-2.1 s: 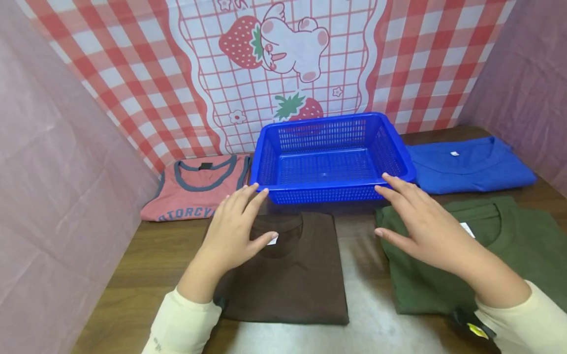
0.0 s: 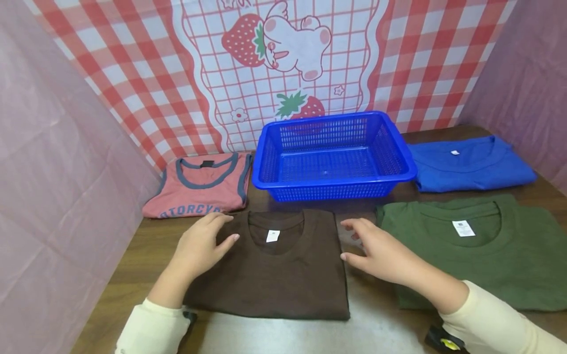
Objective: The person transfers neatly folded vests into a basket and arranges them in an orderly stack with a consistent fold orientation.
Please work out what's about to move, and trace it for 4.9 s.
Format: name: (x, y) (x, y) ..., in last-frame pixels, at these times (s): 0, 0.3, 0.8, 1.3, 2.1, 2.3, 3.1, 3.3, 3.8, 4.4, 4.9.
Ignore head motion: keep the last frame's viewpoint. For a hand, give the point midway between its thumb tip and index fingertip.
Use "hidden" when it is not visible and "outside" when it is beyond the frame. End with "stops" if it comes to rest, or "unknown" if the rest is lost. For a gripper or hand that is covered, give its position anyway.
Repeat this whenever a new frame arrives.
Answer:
folded brown vest: (272, 265) (272, 265) (272, 265) (272, 265) (268, 266) (268, 264) (266, 260) (265, 257) (264, 253) (270, 238) (287, 218)
left hand: (241, 225) (230, 227) (215, 228) (209, 233) (215, 244) (213, 241) (205, 233) (201, 230) (199, 223) (194, 206) (206, 186)
right hand: (346, 238) (344, 242) (343, 242) (343, 243) (334, 254) (335, 249) (337, 237) (338, 236) (343, 227) (357, 210) (375, 182)

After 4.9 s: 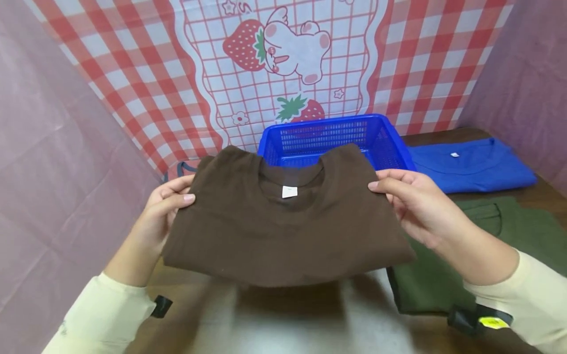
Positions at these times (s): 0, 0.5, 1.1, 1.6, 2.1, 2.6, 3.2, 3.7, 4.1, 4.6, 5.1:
folded brown vest: (287, 219) (312, 196) (326, 165) (332, 150) (334, 146) (335, 152) (333, 155) (331, 166) stops
left hand: (207, 187) (232, 166) (248, 143) (261, 133) (274, 130) (282, 136) (285, 143) (282, 140) (286, 145) (288, 150) (293, 155)
right hand: (374, 183) (394, 159) (404, 136) (403, 126) unknown

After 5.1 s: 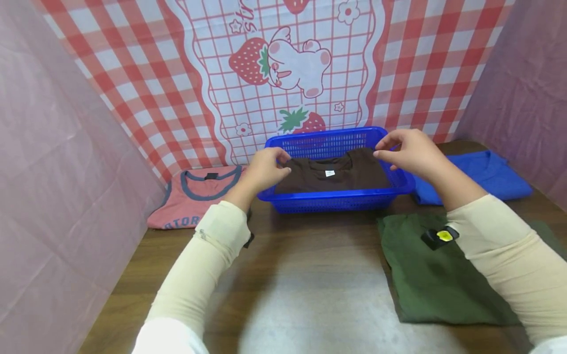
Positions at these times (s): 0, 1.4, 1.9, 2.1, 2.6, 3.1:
left hand: (295, 164) (323, 194) (341, 209) (351, 219) (367, 230) (381, 241)
right hand: (380, 153) (411, 176) (426, 185) (434, 189) (455, 193) (476, 200)

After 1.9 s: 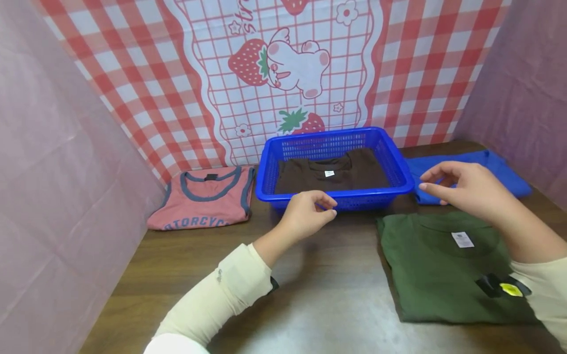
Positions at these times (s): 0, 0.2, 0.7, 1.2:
left hand: (340, 209) (350, 219) (366, 229) (380, 240)
right hand: (425, 185) (432, 189) (454, 193) (475, 199)

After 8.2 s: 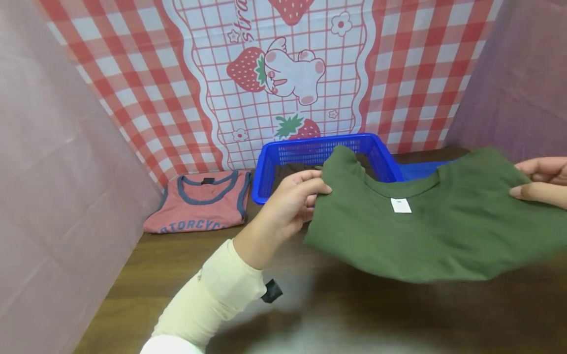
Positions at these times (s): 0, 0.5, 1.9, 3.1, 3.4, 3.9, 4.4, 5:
folded olive green vest: (423, 219) (383, 194) (336, 162) (325, 163) (324, 169) (323, 173) stops
left hand: (336, 183) (299, 165) (273, 148) (278, 151) (281, 156) stops

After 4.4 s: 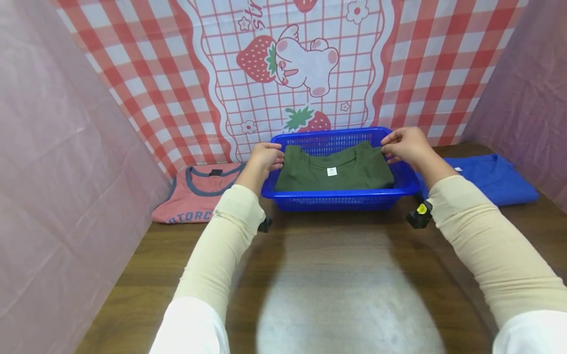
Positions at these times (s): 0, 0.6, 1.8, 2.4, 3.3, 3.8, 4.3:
left hand: (288, 152) (292, 152) (273, 161) (258, 173) (221, 187) (199, 189) (187, 194)
right hand: (386, 148) (380, 154) (350, 173) (330, 185) (281, 223) (267, 221) (260, 210)

